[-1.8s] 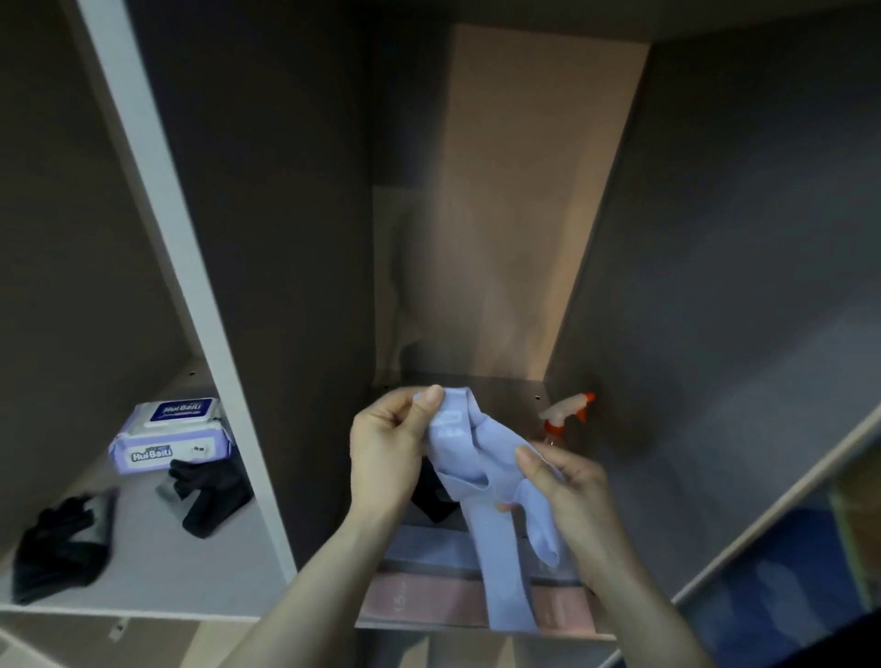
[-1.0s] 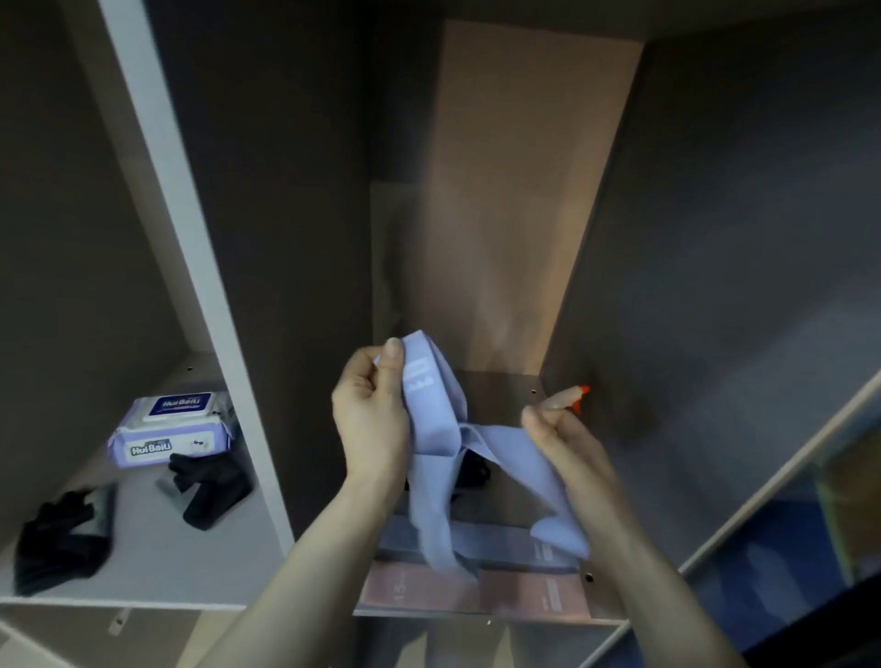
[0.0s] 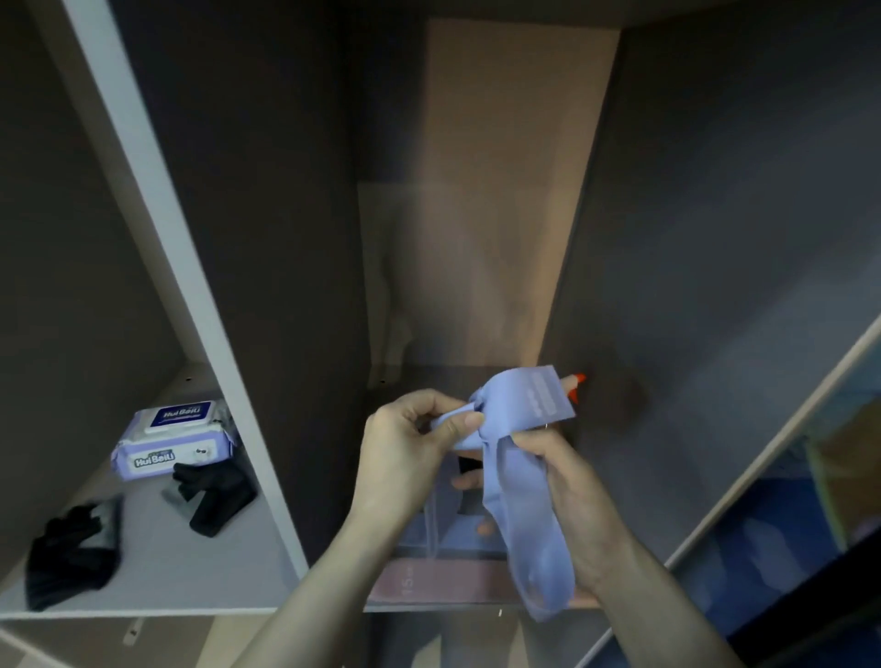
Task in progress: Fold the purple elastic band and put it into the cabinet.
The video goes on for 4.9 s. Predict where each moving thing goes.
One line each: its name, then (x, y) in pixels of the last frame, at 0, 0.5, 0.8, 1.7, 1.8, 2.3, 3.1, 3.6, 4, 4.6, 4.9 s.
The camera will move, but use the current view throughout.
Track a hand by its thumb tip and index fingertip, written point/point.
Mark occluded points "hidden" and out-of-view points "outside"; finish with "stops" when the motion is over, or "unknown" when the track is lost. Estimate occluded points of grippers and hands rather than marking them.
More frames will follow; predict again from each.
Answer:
purple elastic band: (465, 430) (451, 417) (443, 395) (408, 407) (394, 436) (425, 451) (485, 420) (498, 379) (484, 420) (423, 460) (440, 434)
purple elastic band: (530, 482) (533, 449) (546, 441) (574, 456) (624, 468) (514, 446) (522, 435) (544, 393) (533, 425) (516, 421) (495, 417)
left hand: (478, 413)/(475, 422) (423, 393)/(424, 424) (387, 381)/(409, 393) (367, 332)/(374, 337) (365, 326)/(372, 331) (438, 372)/(440, 333) (449, 418)/(447, 414) (478, 441)/(463, 438) (469, 394)/(465, 396) (414, 345)/(393, 313) (458, 355)/(458, 356)
right hand: (506, 430)/(471, 431) (546, 403)/(523, 398) (575, 404)/(555, 401) (650, 396)/(630, 386) (676, 389)/(665, 380) (557, 376)/(541, 370) (500, 362)/(501, 348) (529, 333)/(536, 319) (528, 345)/(523, 343) (534, 366)/(525, 339) (486, 368)/(470, 355)

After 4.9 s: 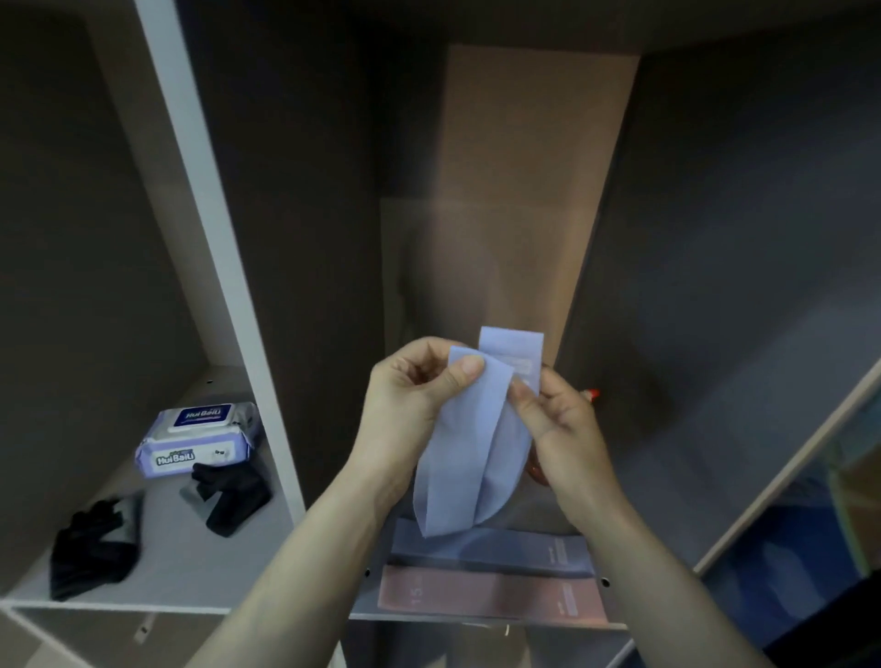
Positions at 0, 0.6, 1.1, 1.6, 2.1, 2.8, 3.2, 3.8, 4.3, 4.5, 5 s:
purple elastic band: (458, 441) (432, 471) (423, 465) (446, 476) (447, 479) (461, 490) (487, 482) (536, 453) (494, 527) (488, 547) (488, 549)
purple elastic band: (512, 427) (545, 400) (579, 415) (481, 488) (479, 502) (468, 493) (489, 485) (536, 456) (494, 528) (488, 548) (488, 549)
left hand: (478, 365)/(478, 366) (424, 363)/(423, 371) (443, 357)/(443, 373) (480, 385)/(477, 388) (469, 382)/(466, 371) (488, 387)/(472, 391) (534, 472)/(541, 452) (443, 481)/(440, 484) (419, 519)/(410, 528) (417, 537)/(400, 544) (413, 525)/(389, 525)
right hand: (504, 379)/(488, 366) (582, 318)/(574, 309) (578, 326)/(579, 321) (493, 371)/(478, 373) (492, 377)/(468, 379) (474, 407)/(489, 413) (486, 382)/(500, 390) (642, 426)/(645, 427) (580, 524)/(583, 531) (576, 542)/(579, 554) (578, 548)/(594, 541)

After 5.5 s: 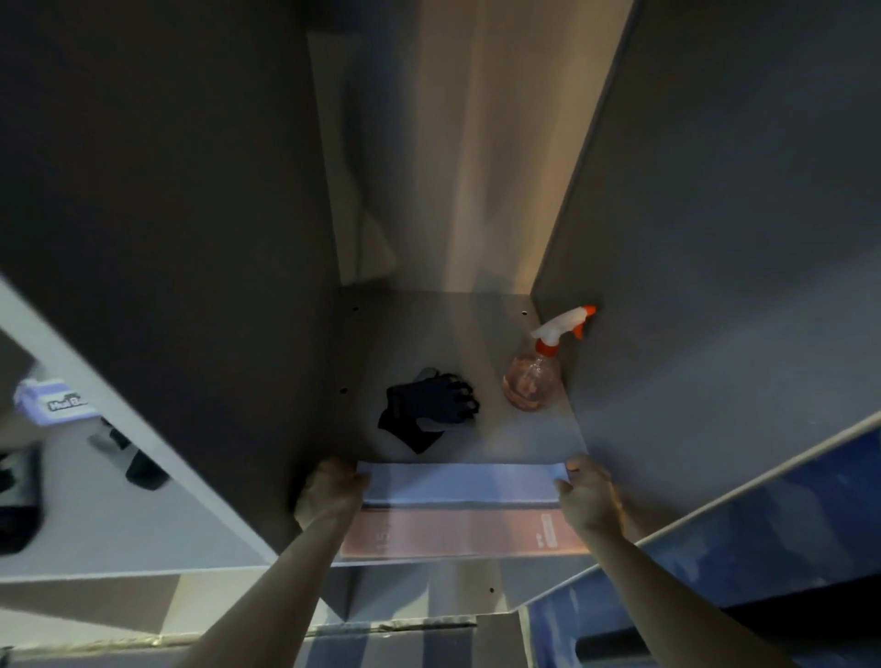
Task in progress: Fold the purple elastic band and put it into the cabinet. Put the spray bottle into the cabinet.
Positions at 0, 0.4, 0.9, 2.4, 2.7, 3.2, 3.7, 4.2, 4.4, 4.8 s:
pink spray bottle with red and white nozzle: (537, 369) (537, 369) (537, 369) (537, 369) (541, 364) (538, 324) hidden hidden hidden hidden
left hand: (366, 472)/(355, 469) (374, 468)/(364, 452) (271, 553)/(250, 512) (494, 361)/(463, 304) (479, 351)/(453, 297) (518, 386)/(480, 315) outside/(257, 508) unknown
right hand: (557, 489)/(565, 479) (559, 450)/(566, 435) (425, 515)/(421, 472) (520, 333)/(532, 311) (518, 339)/(530, 318) (527, 292)/(534, 284) unknown

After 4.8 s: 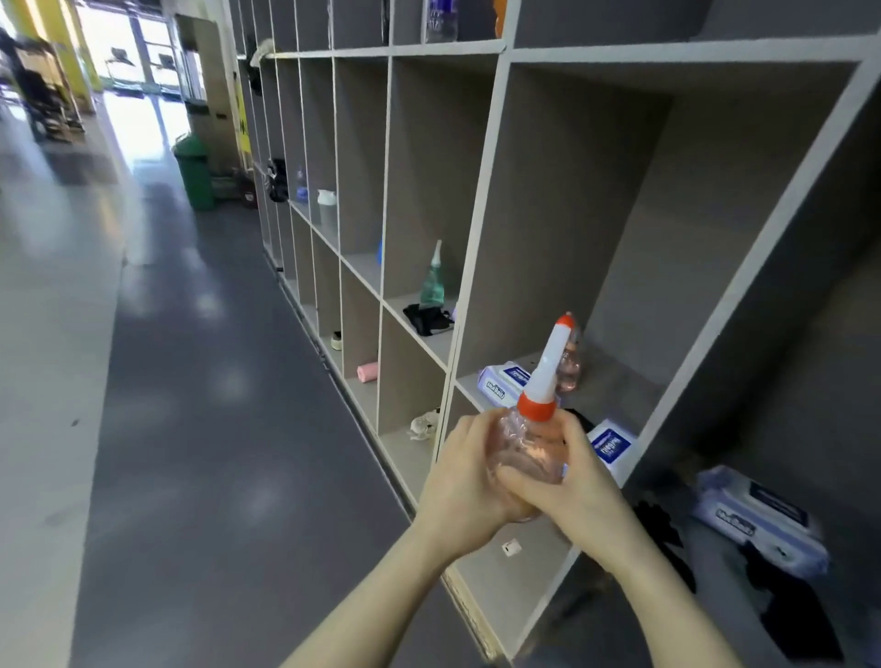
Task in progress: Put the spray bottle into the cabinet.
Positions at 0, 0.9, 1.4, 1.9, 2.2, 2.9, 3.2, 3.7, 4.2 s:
pink spray bottle with red and white nozzle: (530, 441) (483, 308) (581, 320) (624, 349) (639, 388) (639, 400) (646, 409) stops
pink spray bottle with gray nozzle: (569, 364) (569, 364) (569, 364) (569, 364) (569, 364) (567, 372) (584, 379) (616, 401) (618, 397)
left hand: (545, 513)/(519, 413) (476, 340)/(494, 300) (574, 347)/(592, 313) (615, 345)/(630, 327) (585, 329)/(584, 317) (598, 346)/(590, 337) (613, 360)/(628, 341) (635, 383)/(665, 356) (619, 337)/(639, 311)
right hand: (498, 475)/(523, 411) (467, 324)/(499, 300) (569, 330)/(590, 311) (634, 345)/(649, 342) (642, 386)/(660, 387) (659, 390)/(668, 403) (669, 397)/(679, 412) (668, 399)/(674, 413) (633, 346)/(683, 331)

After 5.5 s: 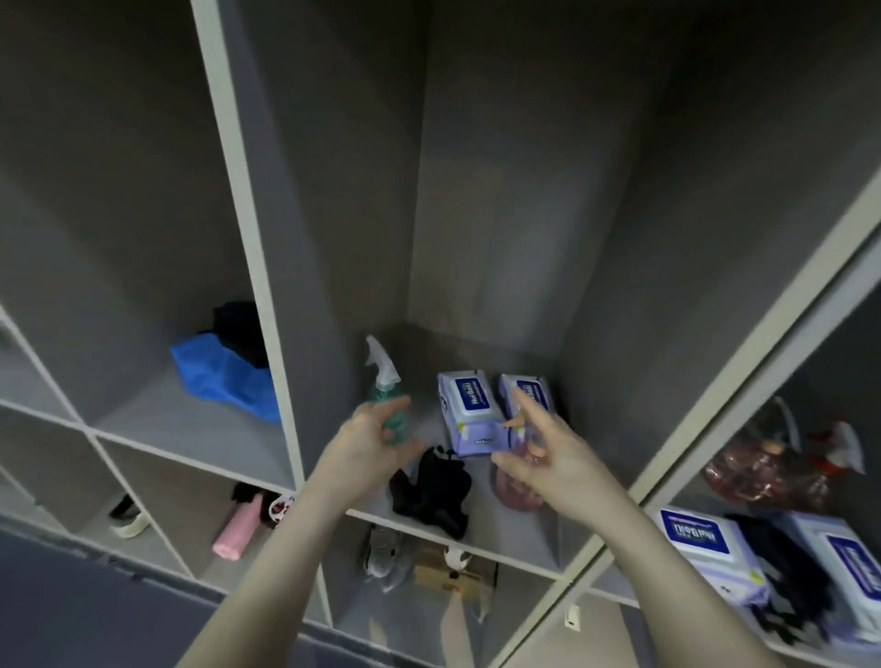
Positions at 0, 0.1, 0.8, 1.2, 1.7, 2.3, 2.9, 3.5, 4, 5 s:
green spray bottle: (388, 402) (388, 402) (385, 422) (386, 416) (396, 413) (464, 477) (793, 614) (707, 443) (662, 447) (662, 444)
pink spray bottle with gray nozzle: (518, 482) (518, 482) (522, 465) (521, 465) (513, 464) (571, 546) outside (784, 458) (714, 459) (704, 455)
left hand: (424, 443)/(411, 398) (405, 417)/(387, 369) (407, 378)/(379, 331) (399, 385)/(373, 329) (408, 386)/(404, 372) (506, 446)/(500, 426) outside/(874, 562) (751, 416)/(718, 396) (679, 424)/(668, 409) (673, 423)/(659, 413)
right hand: (492, 453)/(511, 385) (502, 438)/(522, 381) (534, 433)/(541, 438) (514, 467)/(526, 453) (512, 460)/(515, 434) (577, 511)/(592, 485) outside (797, 437)/(802, 418) (732, 434)/(728, 425) (722, 413)/(714, 420)

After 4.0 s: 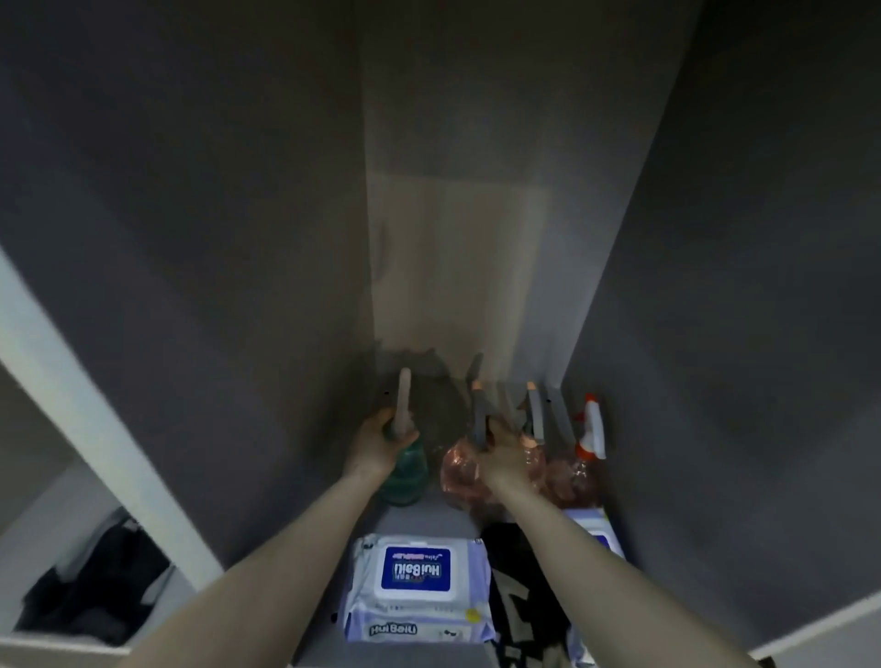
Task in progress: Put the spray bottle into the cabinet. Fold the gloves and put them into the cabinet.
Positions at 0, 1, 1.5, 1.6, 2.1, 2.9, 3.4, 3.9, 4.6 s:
black and gray fingerless glove: (110, 585) (110, 585) (110, 585) (110, 585) (110, 585) (110, 585) (110, 585) (116, 580) (88, 534)
black and gray fingerless glove: (58, 599) (58, 599) (58, 599) (58, 599) (58, 599) (58, 599) (58, 599) (89, 574) (44, 531)
left hand: (416, 435)/(411, 418) (429, 431)/(421, 419) (432, 423)/(391, 382) (435, 420)/(388, 370) (397, 594)/(354, 497) outside outside/(28, 562) (112, 572)/(105, 532) (26, 513)/(81, 490)
right hand: (469, 438)/(475, 424) (458, 415)/(463, 421) unknown

